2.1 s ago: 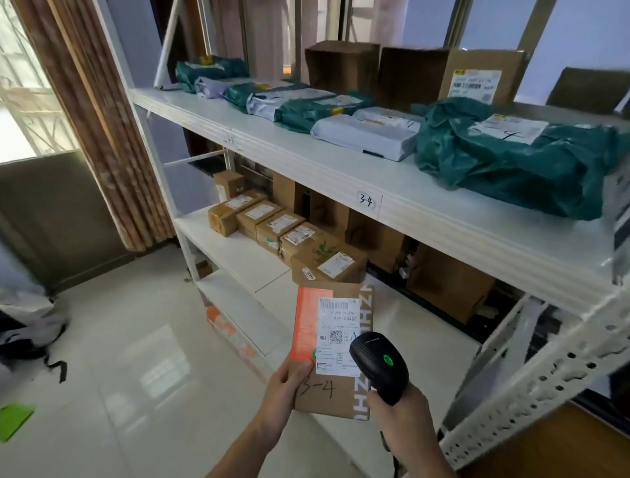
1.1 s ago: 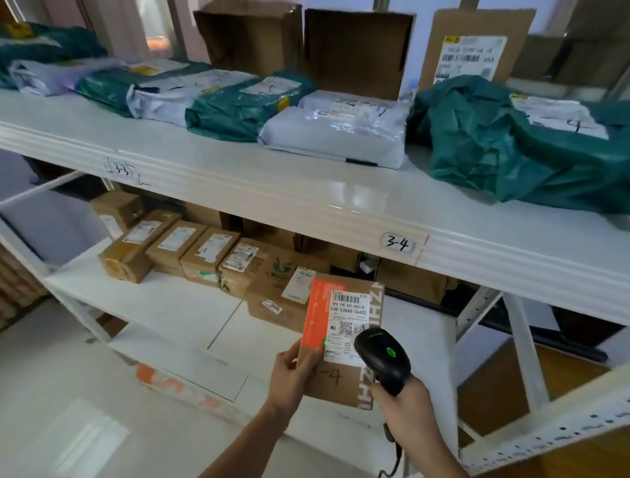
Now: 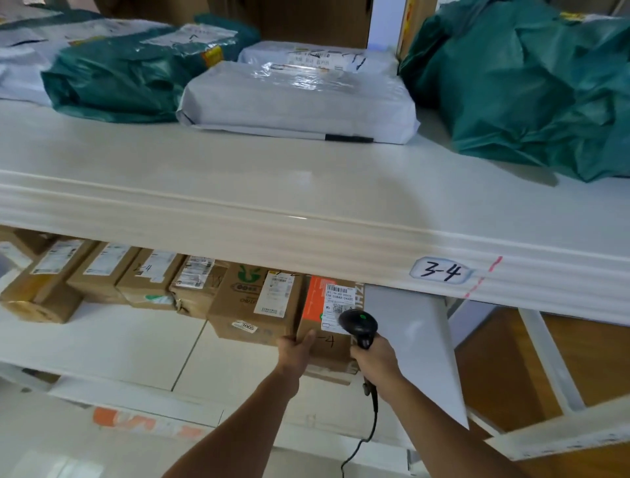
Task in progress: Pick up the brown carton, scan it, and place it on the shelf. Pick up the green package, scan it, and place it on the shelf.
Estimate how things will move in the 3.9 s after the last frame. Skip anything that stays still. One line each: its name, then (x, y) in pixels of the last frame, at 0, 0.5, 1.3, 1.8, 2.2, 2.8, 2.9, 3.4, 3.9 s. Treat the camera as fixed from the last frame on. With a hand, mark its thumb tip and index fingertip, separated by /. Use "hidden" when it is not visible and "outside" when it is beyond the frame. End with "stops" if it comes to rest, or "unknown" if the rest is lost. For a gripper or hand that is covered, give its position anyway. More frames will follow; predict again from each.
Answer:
black handheld barcode scanner: (359, 328) (354, 314) (368, 354) outside outside outside hidden hidden hidden
left hand: (315, 334)/(302, 325) (313, 329)/(301, 334) (327, 334)/(321, 298) (315, 393)/(319, 316) (340, 458)/(349, 365) outside outside outside outside
right hand: (356, 350)/(355, 342) (346, 332)/(345, 329) (356, 376)/(358, 387) outside outside outside unknown

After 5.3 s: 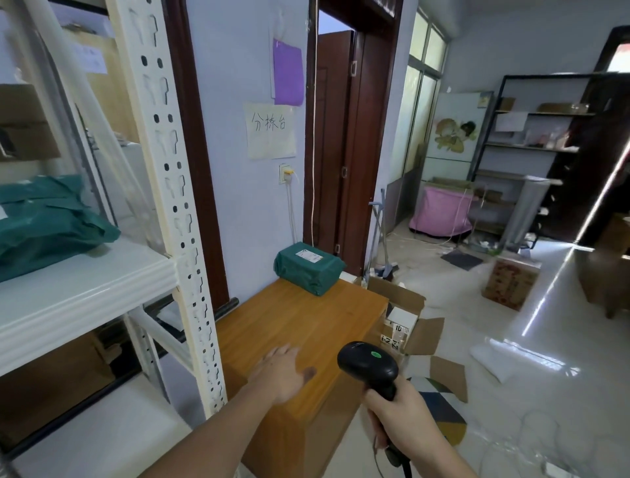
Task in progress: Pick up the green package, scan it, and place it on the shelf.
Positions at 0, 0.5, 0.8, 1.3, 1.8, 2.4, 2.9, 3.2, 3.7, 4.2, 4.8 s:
green plastic package with white label: (309, 267) (309, 267) (309, 267) (309, 267) (309, 267) (309, 267) (309, 267) (311, 266) (314, 273) (325, 308) (332, 323)
black handheld barcode scanner: (370, 370) (387, 317) (398, 303) (382, 271) (375, 254) (370, 243) (365, 248) (365, 249) (361, 246) (351, 253) (346, 265)
left hand: (318, 365)/(298, 342) (335, 323)/(316, 305) (342, 313)/(324, 302) (340, 285)/(326, 274) (338, 270)/(325, 263) (337, 263)/(323, 261) (334, 262)/(316, 260) (322, 265)/(308, 279) (320, 280)/(320, 284) (291, 286)/(294, 289) (311, 302)/(285, 326)
right hand: (367, 397)/(373, 408) (386, 339)/(392, 345) (397, 322)/(400, 326) (381, 284)/(387, 291) (373, 265)/(377, 270) (370, 252)/(371, 251) (366, 258)/(370, 259) (365, 257)/(371, 259) (362, 256)/(368, 255) (352, 259)/(357, 263) (348, 273)/(351, 275)

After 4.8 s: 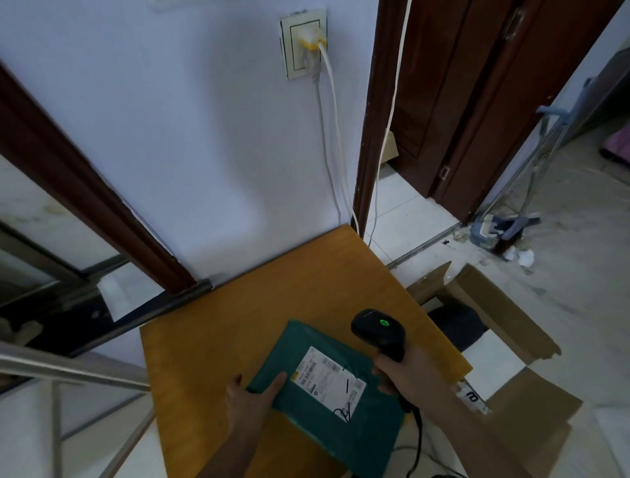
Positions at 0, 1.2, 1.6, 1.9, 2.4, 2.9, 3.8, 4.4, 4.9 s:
green plastic package with white label: (332, 394) (331, 356) (330, 354) (331, 334) (320, 332) (319, 332) (325, 336) (331, 290) (357, 246)
black handheld barcode scanner: (381, 334) (361, 364) (362, 365) (363, 364) (358, 361) (341, 343) (380, 335) (371, 319) (419, 314)
left hand: (288, 371)/(243, 380) (294, 332)/(290, 349) (327, 351)/(325, 361) (339, 359)/(304, 336) (336, 385)/(289, 349) (335, 384)/(290, 351) (335, 386)/(290, 353) (335, 351)/(311, 318) (354, 346)/(328, 288)
right hand: (377, 361)/(381, 367) (358, 389)/(370, 395) (356, 391)/(360, 395) (358, 396)/(360, 396) (348, 387)/(355, 369) (334, 367)/(340, 358) (367, 357)/(372, 358) (361, 347)/(364, 357) (399, 351)/(399, 358)

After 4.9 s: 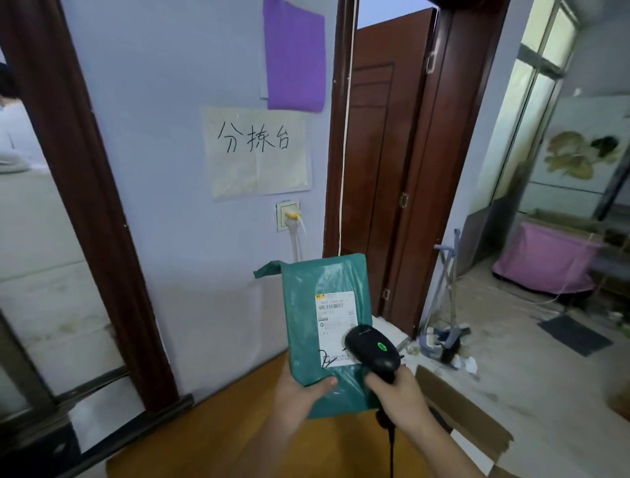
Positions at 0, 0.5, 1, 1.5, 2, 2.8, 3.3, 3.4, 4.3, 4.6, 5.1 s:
green plastic package with white label: (330, 333) (305, 397) outside hidden hidden hidden outside outside outside outside outside
black handheld barcode scanner: (374, 353) (363, 422) outside hidden hidden hidden outside outside outside outside outside
left hand: (339, 390)/(315, 356) (326, 472)/(279, 421) outside unknown
right hand: (368, 380)/(368, 386) (358, 464)/outside outside unknown

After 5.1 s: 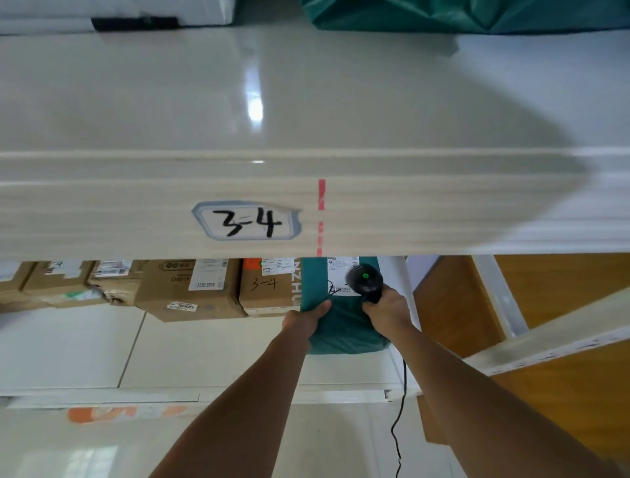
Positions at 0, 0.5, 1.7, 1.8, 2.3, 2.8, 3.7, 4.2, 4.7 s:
green plastic package with white label: (343, 301) (344, 310) (337, 282) stops
black handheld barcode scanner: (365, 283) (368, 288) (469, 400) (510, 457) outside outside outside (553, 341) (549, 344)
left hand: (334, 300)/(308, 318) (333, 295)/(310, 310) (322, 350)/(298, 306) (348, 374)/(319, 321) (571, 454)/(516, 377) outside outside (557, 356)/(549, 342) (553, 362)/(546, 346)
right hand: (365, 303)/(370, 295) (365, 296)/(370, 287) (450, 444)/(454, 411) outside/(498, 475) outside outside outside (573, 352)/(569, 350) (562, 362)/(547, 356)

